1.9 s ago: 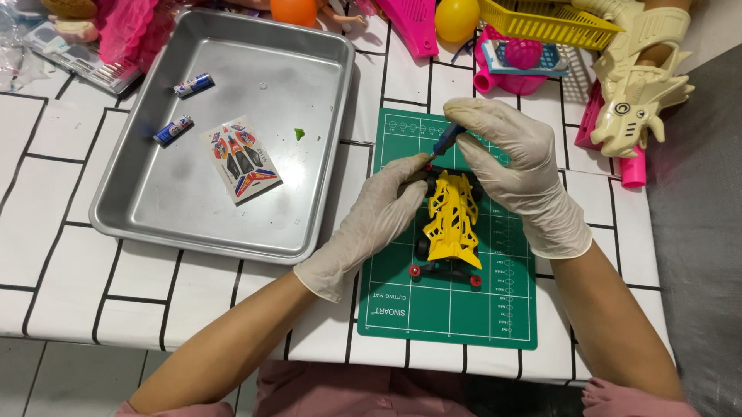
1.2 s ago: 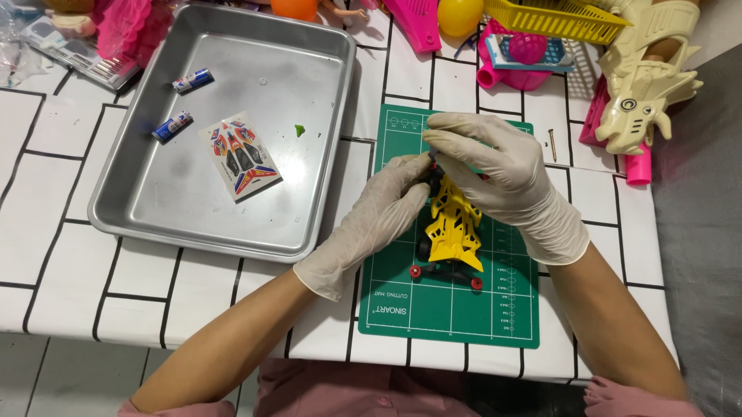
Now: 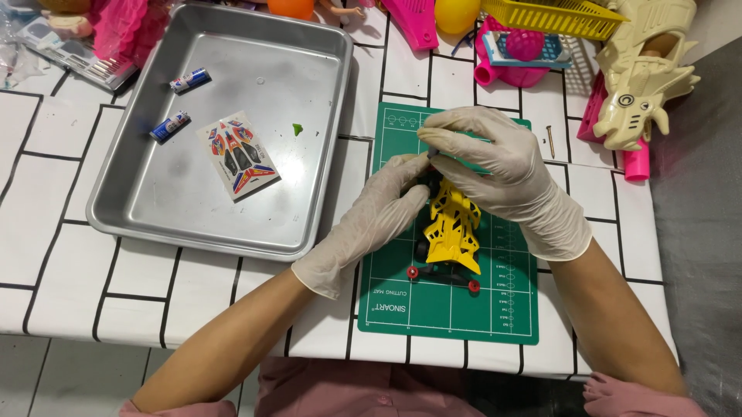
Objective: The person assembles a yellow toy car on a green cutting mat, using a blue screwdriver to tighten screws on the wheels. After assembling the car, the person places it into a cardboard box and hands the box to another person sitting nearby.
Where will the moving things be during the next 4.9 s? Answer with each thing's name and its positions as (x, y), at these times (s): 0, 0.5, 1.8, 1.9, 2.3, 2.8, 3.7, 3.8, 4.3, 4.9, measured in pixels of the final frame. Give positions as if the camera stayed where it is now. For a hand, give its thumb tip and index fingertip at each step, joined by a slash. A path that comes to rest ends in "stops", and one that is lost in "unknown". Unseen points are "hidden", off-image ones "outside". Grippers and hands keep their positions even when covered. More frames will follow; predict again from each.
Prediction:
blue screwdriver: (434, 152) (435, 153) (550, 143) (548, 145) (535, 164) (508, 178) (501, 195) (503, 193) (544, 163) (531, 153)
tiny metal screw: hidden hidden hidden hidden hidden (441, 185) (454, 190) (454, 188) (505, 178) (499, 177)
left hand: (432, 186)/(441, 149) (426, 189)/(438, 152) (310, 125)/(317, 128) (312, 125)/(313, 129) (396, 131)/(400, 130) (432, 175)/(435, 178) (437, 181)/(443, 189) (441, 180)/(442, 185) (461, 207)/(470, 175) (464, 226)/(477, 208)
right hand: (424, 150)/(420, 136) (426, 153)/(425, 134) (548, 148)/(574, 118) (547, 151)/(573, 120) (539, 173)/(565, 139) (510, 188)/(536, 155) (497, 199)/(519, 178) (497, 198)/(523, 178) (540, 166)/(565, 129) (527, 156)/(541, 122)

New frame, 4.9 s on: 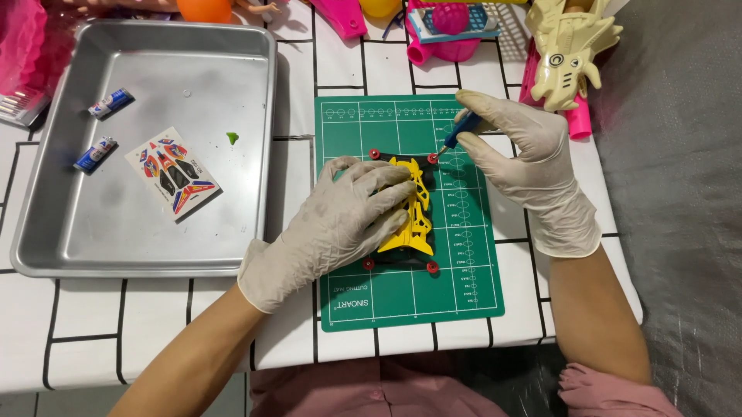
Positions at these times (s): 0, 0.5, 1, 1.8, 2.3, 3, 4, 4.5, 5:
blue screwdriver: (460, 127) (455, 129) (453, 131) (444, 137) (444, 135) (443, 137) (444, 140) (458, 135) (464, 134)
left hand: (406, 211)/(417, 191) (406, 209)/(414, 189) (405, 209)/(414, 189) (406, 211)/(413, 190) (405, 210)/(414, 190) (405, 210)/(414, 190) (406, 212)/(413, 189) (248, 110)/(256, 99) (253, 98)/(268, 97)
right hand: (458, 131)/(462, 95) (451, 134)/(458, 95) (449, 134)/(454, 99) (443, 136)/(438, 110) (444, 137)/(441, 106) (436, 138)/(438, 106) (444, 139)/(438, 109) (450, 129)/(456, 99) (456, 127)/(465, 104)

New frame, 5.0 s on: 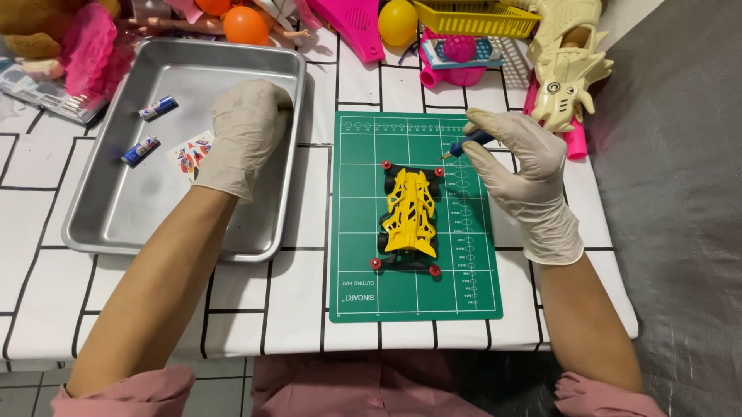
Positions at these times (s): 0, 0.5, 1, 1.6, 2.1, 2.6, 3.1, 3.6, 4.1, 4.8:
blue screwdriver: (467, 142) (492, 136) (473, 166) (464, 169) (455, 170) (454, 170) (461, 166) (494, 175) (468, 262) (463, 264)
tiny metal screw: hidden hidden (409, 183) (406, 186) (402, 184) (399, 183) (399, 180) (427, 194) (431, 271) (431, 268)
left hand: (280, 110)/(294, 109) (351, 125)/(356, 110) (404, 187)/(408, 164) (403, 199)/(402, 170) (398, 180)/(396, 167) (396, 179)/(396, 165) (398, 178)/(394, 160) (411, 211)/(414, 180) (414, 240)/(424, 217) (415, 239)/(424, 215)
right hand: (460, 137)/(469, 116) (488, 136)/(513, 98) (471, 168)/(492, 136) (466, 171)/(483, 142) (454, 179)/(473, 146) (453, 181)/(475, 130) (461, 176)/(486, 131) (487, 182)/(517, 143) (473, 264)/(479, 244) (468, 265)/(474, 249)

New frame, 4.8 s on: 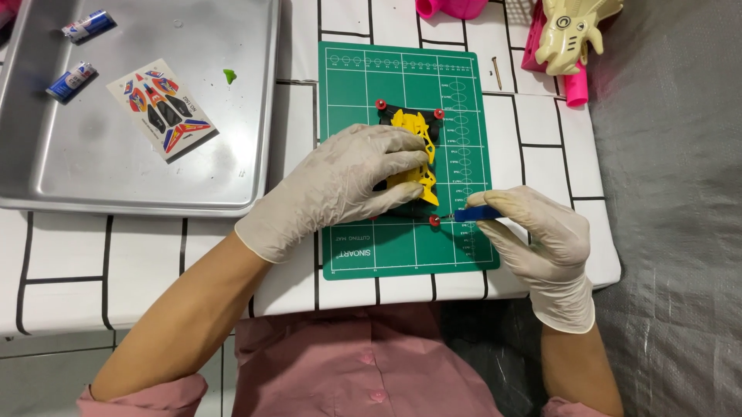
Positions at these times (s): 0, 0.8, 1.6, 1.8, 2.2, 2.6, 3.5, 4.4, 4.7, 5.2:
blue screwdriver: (473, 213) (464, 216) (469, 222) (468, 218) (468, 221) (475, 229) (472, 229) (459, 143) (420, 124) (225, 24)
left hand: (419, 188)/(427, 162) (420, 190)/(427, 162) (419, 189)/(426, 163) (421, 188)/(426, 164) (420, 189)/(426, 163) (419, 190)/(426, 163) (419, 190)/(425, 164) (435, 175)/(437, 99) (416, 132)/(408, 88) (228, 31)/(219, 1)
right hand: (476, 215)/(486, 197) (474, 216)/(473, 199) (479, 224)/(492, 209) (486, 225)/(493, 206) (486, 229)/(490, 215) (481, 240)/(494, 215) (472, 236)/(494, 219) (475, 151)/(497, 136) (433, 148)/(448, 113) (444, 123)/(444, 106)

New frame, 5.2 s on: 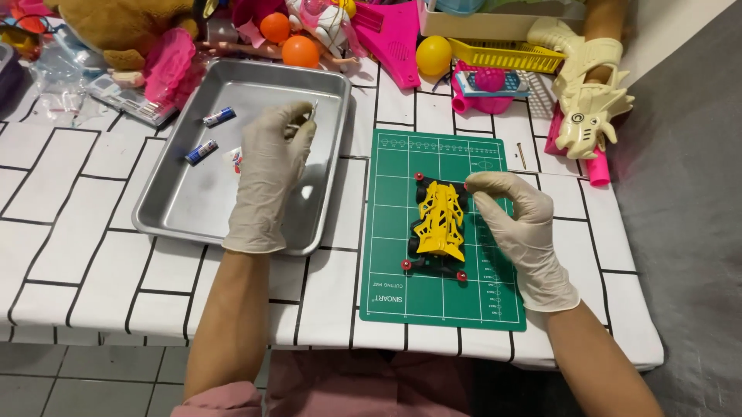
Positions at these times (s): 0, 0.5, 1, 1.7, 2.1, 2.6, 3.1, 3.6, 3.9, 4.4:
blue screwdriver: (311, 118) (316, 148) (315, 158) (312, 173) stops
yellow toy car: (439, 222) (439, 222) (439, 222) (439, 222) (441, 225) (441, 212) (431, 207) (316, 213) (23, 220) outside
left hand: (311, 122)/(309, 104) (322, 152)/(320, 144) (335, 125)/(336, 130) (414, 176)/(391, 169) (422, 197)/(397, 176) (448, 216)/(414, 186) (449, 207)/(404, 185) (286, 202)/(292, 166) outside/(20, 166) outside
right hand: (470, 191)/(469, 179) (464, 198)/(462, 189) (479, 191)/(481, 170) (457, 196)/(462, 166) (449, 221)/(459, 190) (446, 203)/(460, 170) (433, 198)/(461, 154) (318, 211)/(327, 199) outside/(39, 205) outside

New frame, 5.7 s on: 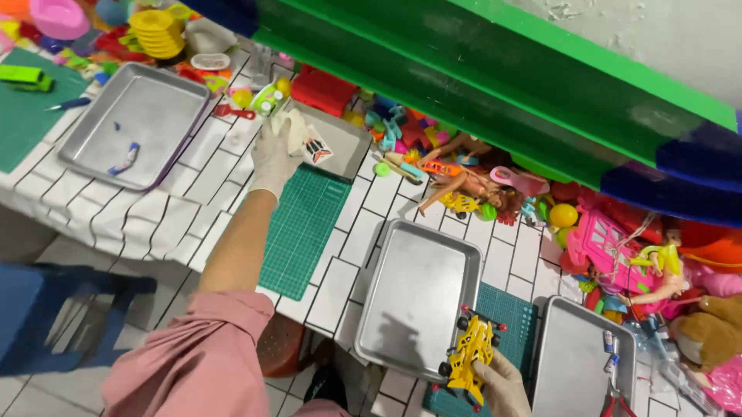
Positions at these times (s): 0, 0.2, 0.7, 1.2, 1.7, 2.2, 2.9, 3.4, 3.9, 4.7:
yellow toy car: (471, 354) (454, 337) (407, 251) (391, 235) (369, 159) (336, 125) (322, 136) (325, 139) (330, 144) (330, 144)
shallow cardboard box: (323, 141) (323, 141) (323, 141) (323, 141) (323, 141) (323, 141) (327, 144) (325, 142) (323, 143) (303, 222)
loose white latex gloves: (296, 130) (297, 124) (241, 116) (288, 130) (228, 167) (204, 163) stops
left hand: (302, 157)/(286, 120) (289, 142)/(285, 116) (229, 119)/(237, 118) (291, 128)/(293, 127) (213, 179)/(215, 179) (265, 132)/(257, 122) (273, 129)/(275, 131) (275, 128)/(278, 127) (270, 129)/(269, 126) (259, 216)/(244, 204)
right hand: (475, 360)/(474, 345) (457, 341)/(459, 327) (409, 255)/(410, 243) (388, 239)/(392, 228) (362, 163)/(367, 151) (330, 127)/(341, 116) (316, 134)/(327, 127) (326, 136)/(333, 128) (357, 154)/(367, 147) (355, 236)/(356, 228)

